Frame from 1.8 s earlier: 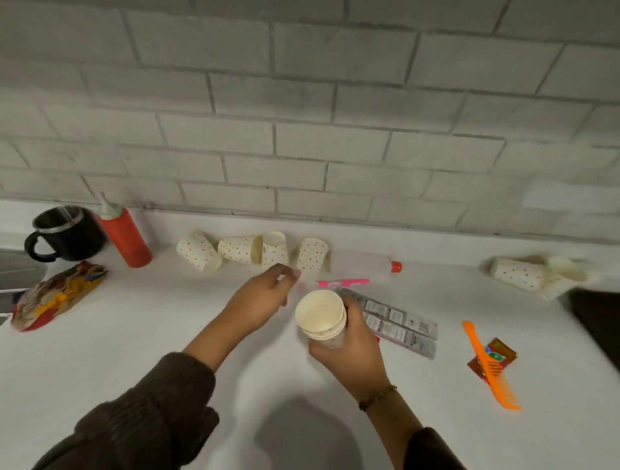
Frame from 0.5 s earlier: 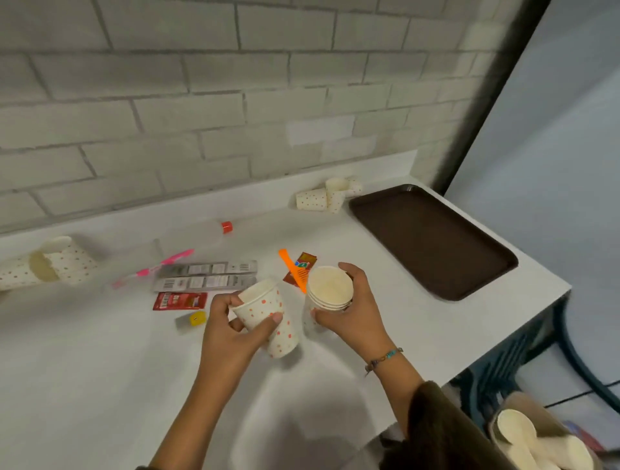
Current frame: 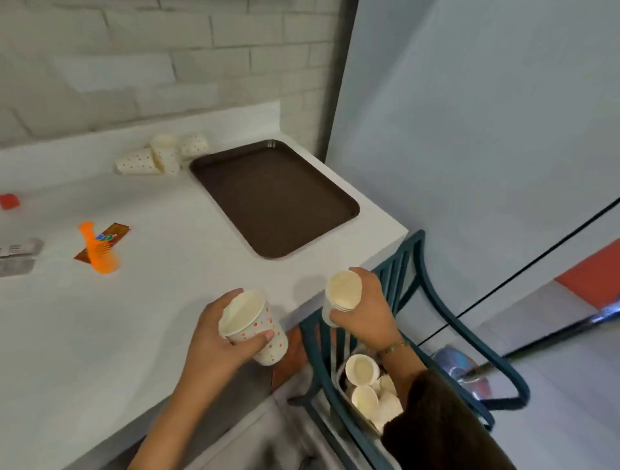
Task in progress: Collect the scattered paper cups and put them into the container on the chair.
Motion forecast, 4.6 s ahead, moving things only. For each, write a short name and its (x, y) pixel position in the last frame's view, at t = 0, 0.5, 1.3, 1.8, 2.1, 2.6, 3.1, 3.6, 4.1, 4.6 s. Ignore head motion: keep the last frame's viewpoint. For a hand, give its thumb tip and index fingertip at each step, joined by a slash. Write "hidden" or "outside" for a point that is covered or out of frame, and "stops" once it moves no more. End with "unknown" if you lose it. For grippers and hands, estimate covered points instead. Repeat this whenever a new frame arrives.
stack of dotted paper cups: (341, 297) (365, 377) (376, 373) (383, 371) (383, 371) hidden hidden hidden hidden hidden
dotted paper cup: (254, 327) (328, 357) (395, 363) (421, 381) (437, 385) hidden hidden hidden hidden hidden
left hand: (271, 333)/(245, 291) (334, 376)/(311, 332) (391, 384)/(366, 321) (362, 380)/(363, 348) (333, 372)/(342, 351) (87, 391)/(96, 372) outside outside outside outside
right hand: (329, 312)/(342, 279) (370, 398)/(370, 348) (375, 382)/(369, 337) (409, 399)/(434, 365) (382, 368)/(383, 351) (141, 340)/(142, 316) outside outside outside outside

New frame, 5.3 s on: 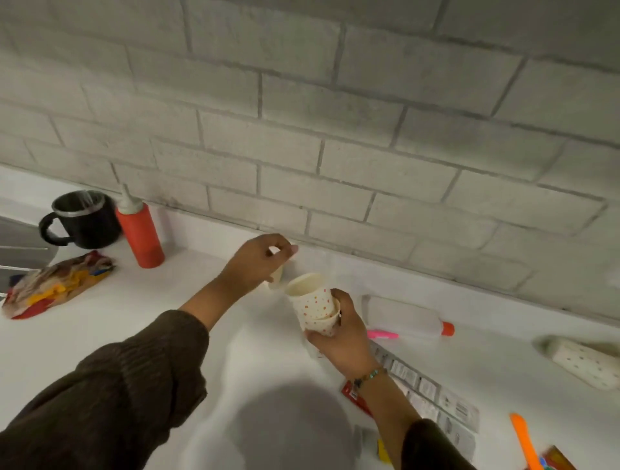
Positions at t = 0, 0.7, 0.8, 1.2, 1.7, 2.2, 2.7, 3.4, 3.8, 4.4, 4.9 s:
dotted paper cup: (322, 329) (428, 397) (458, 414) outside (585, 458) outside outside outside outside hidden hidden
dotted paper cup: (311, 298) (447, 347) (481, 365) (538, 429) (574, 427) (550, 442) outside outside outside hidden hidden
dotted paper cup: (276, 269) (351, 356) (383, 400) outside outside outside outside outside outside hidden hidden
dotted paper cup: (584, 362) (584, 362) (584, 362) (584, 362) (584, 362) (584, 362) (514, 348) (494, 380) outside hidden hidden
dotted paper cup: outside outside outside outside outside (596, 355) (538, 350) (517, 356) outside outside outside
left hand: (298, 250)/(293, 257) (341, 381)/(348, 357) (389, 438)/(388, 395) outside/(548, 469) outside/(590, 458) outside/(560, 468) outside outside outside unknown
right hand: (304, 331)/(321, 292) (409, 396)/(459, 353) (434, 416)/(497, 371) outside/(595, 446) outside (599, 369)/(606, 376) (562, 359)/(558, 364) (546, 393)/(546, 383) outside unknown

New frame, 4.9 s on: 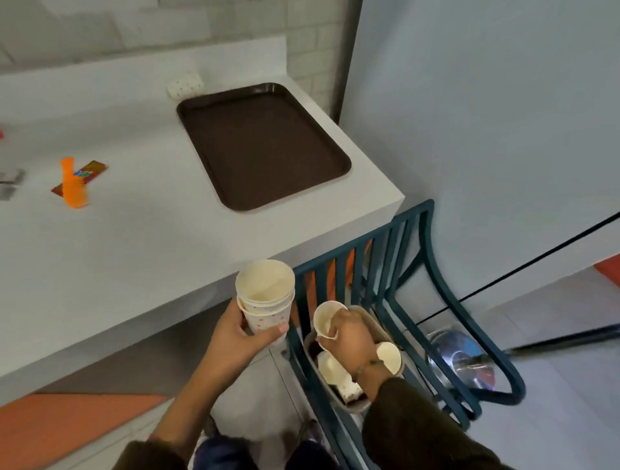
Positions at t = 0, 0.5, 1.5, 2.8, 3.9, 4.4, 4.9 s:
dotted paper cup: (265, 302) (286, 335) hidden hidden hidden hidden hidden
dotted paper cup: (265, 285) (288, 320) (351, 347) hidden hidden hidden hidden
dotted paper cup: (267, 319) (284, 349) hidden hidden hidden hidden hidden
dotted paper cup: (185, 87) (185, 87) (185, 87) (185, 87) (245, 156) (346, 325) (331, 340)
left hand: (287, 330)/(270, 291) (303, 356)/(282, 313) (334, 356)/(336, 329) (77, 100)/(80, 87) (166, 190)/(171, 182) (259, 303)/(266, 293) (192, 336)/(198, 324)
right hand: (322, 337)/(331, 331) (299, 362)/(308, 317) (375, 371)/(410, 338) (181, 87)/(186, 82) (244, 177)/(240, 169) (339, 365)/(336, 346) (310, 360)/(308, 337)

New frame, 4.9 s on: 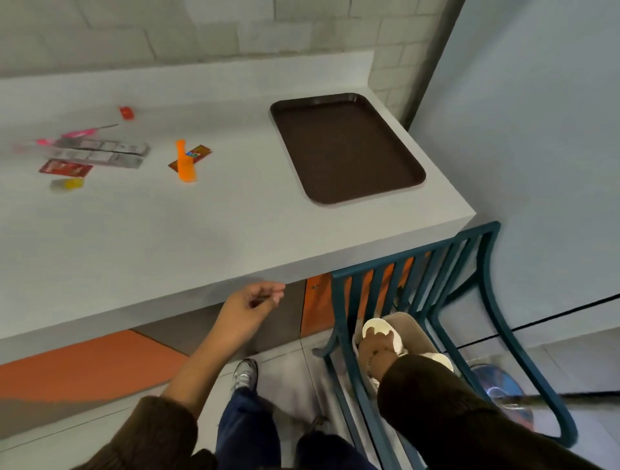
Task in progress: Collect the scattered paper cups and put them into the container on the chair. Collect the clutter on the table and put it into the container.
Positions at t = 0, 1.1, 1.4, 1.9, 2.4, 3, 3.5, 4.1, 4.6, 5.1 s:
orange comb: (184, 162) (169, 151) (171, 148) (176, 136) (166, 144) (68, 135) (44, 172) (142, 175) (155, 185) (229, 205)
red and gold sachet: (192, 157) (192, 157) (192, 157) (192, 157) (176, 162) (93, 153) (69, 189) (147, 147) (179, 156) (261, 173)
red sachet: (66, 169) (66, 169) (66, 169) (66, 169) (66, 169) (66, 169) (49, 181) (137, 165) (161, 179) (229, 196)
tea bag with yellow tag: (68, 184) (68, 184) (68, 184) (65, 183) (56, 174) outside outside (87, 166) (106, 162) (157, 156)
pink toothbrush in card pack: (97, 157) (97, 157) (97, 157) (97, 157) (97, 157) (97, 157) (97, 157) (89, 160) (117, 168) (171, 182)
left hand: (280, 297)/(287, 287) (50, 174)/(55, 165) (30, 175)/(34, 168) (62, 188)/(62, 181) (54, 177)/(56, 185) outside/(5, 184) outside (78, 164)/(94, 163) (107, 165)/(121, 164) (183, 161)/(193, 159)
right hand: (362, 347)/(361, 326) (158, 168)/(175, 156) (176, 161)/(178, 152) (179, 147)/(177, 145) (155, 160)/(175, 155) (77, 146)/(80, 147) (71, 178)/(72, 176) (135, 152)/(133, 153) (158, 169)/(152, 167) (227, 172)/(233, 172)

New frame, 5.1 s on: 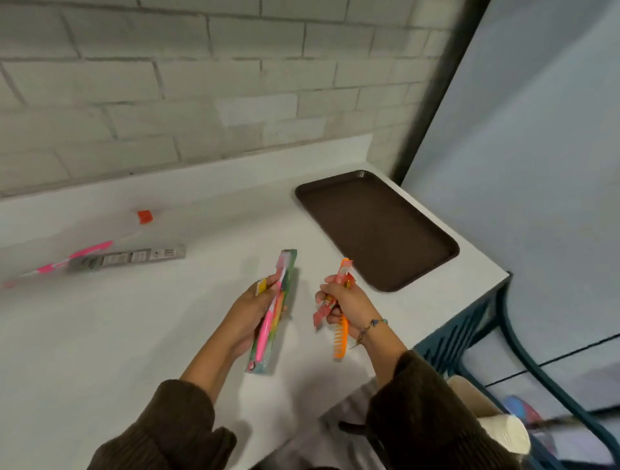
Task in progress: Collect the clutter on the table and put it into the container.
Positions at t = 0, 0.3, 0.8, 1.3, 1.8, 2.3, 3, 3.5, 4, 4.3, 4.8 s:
orange comb: (342, 328) (467, 362) (558, 459) (527, 413) hidden hidden hidden hidden hidden hidden hidden
red and gold sachet: (343, 277) (567, 326) hidden hidden hidden hidden hidden hidden hidden hidden hidden
red sachet: (324, 310) (450, 342) hidden hidden hidden hidden hidden hidden hidden hidden hidden
tea bag with yellow tag: (262, 287) (388, 321) (437, 370) (486, 419) (534, 468) hidden hidden hidden hidden hidden hidden
pink toothbrush in card pack: (272, 311) (366, 336) (437, 431) (461, 438) (467, 456) stops
blue toothbrush in card pack: (128, 258) (128, 258) (128, 258) (128, 258) (128, 258) (128, 258) (135, 257) (119, 260) (172, 221) (207, 214) (234, 213)
pink toothbrush in clear wrap: (68, 260) (68, 260) (68, 260) (68, 260) (68, 260) (68, 260) (68, 260) (68, 260) (83, 257) (102, 262) (118, 217)
clear bottle with red cap: (108, 228) (108, 228) (108, 228) (108, 228) (108, 228) (108, 228) (108, 228) (108, 228) (108, 228) (108, 228) (122, 229)
left hand: (280, 284)/(284, 278) (406, 326)/(398, 311) (509, 427)/(503, 421) (529, 428)/(518, 415) (474, 368)/(476, 359) (265, 337)/(276, 319) (52, 323)/(68, 304) (34, 326)/(47, 306) (60, 274)/(56, 251) (80, 272)/(78, 268) (116, 238)/(111, 215)
right hand: (321, 286)/(328, 285) (445, 311)/(443, 316) (521, 435)/(514, 427) (509, 419)/(504, 427) (478, 365)/(470, 361) (317, 306)/(309, 303) (149, 256)/(152, 256) (124, 258)/(116, 249) (178, 222)/(172, 221) (212, 215)/(208, 214) (239, 215)/(233, 213)

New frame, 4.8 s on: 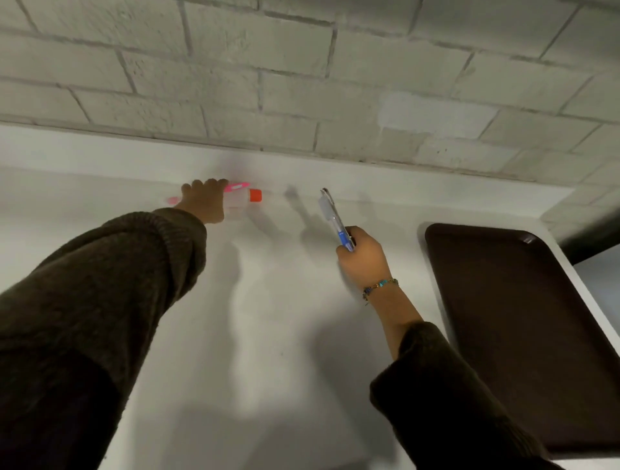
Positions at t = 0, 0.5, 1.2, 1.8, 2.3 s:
blue toothbrush in card pack: (338, 221) (373, 315) outside outside outside
pink toothbrush in clear wrap: (228, 188) (229, 303) outside outside outside
clear bottle with red cap: (229, 198) (274, 268) outside outside outside
left hand: (217, 211)/(223, 184) (290, 275)/(289, 261) outside outside outside
right hand: (345, 245)/(338, 238) (365, 305)/(370, 306) outside outside outside

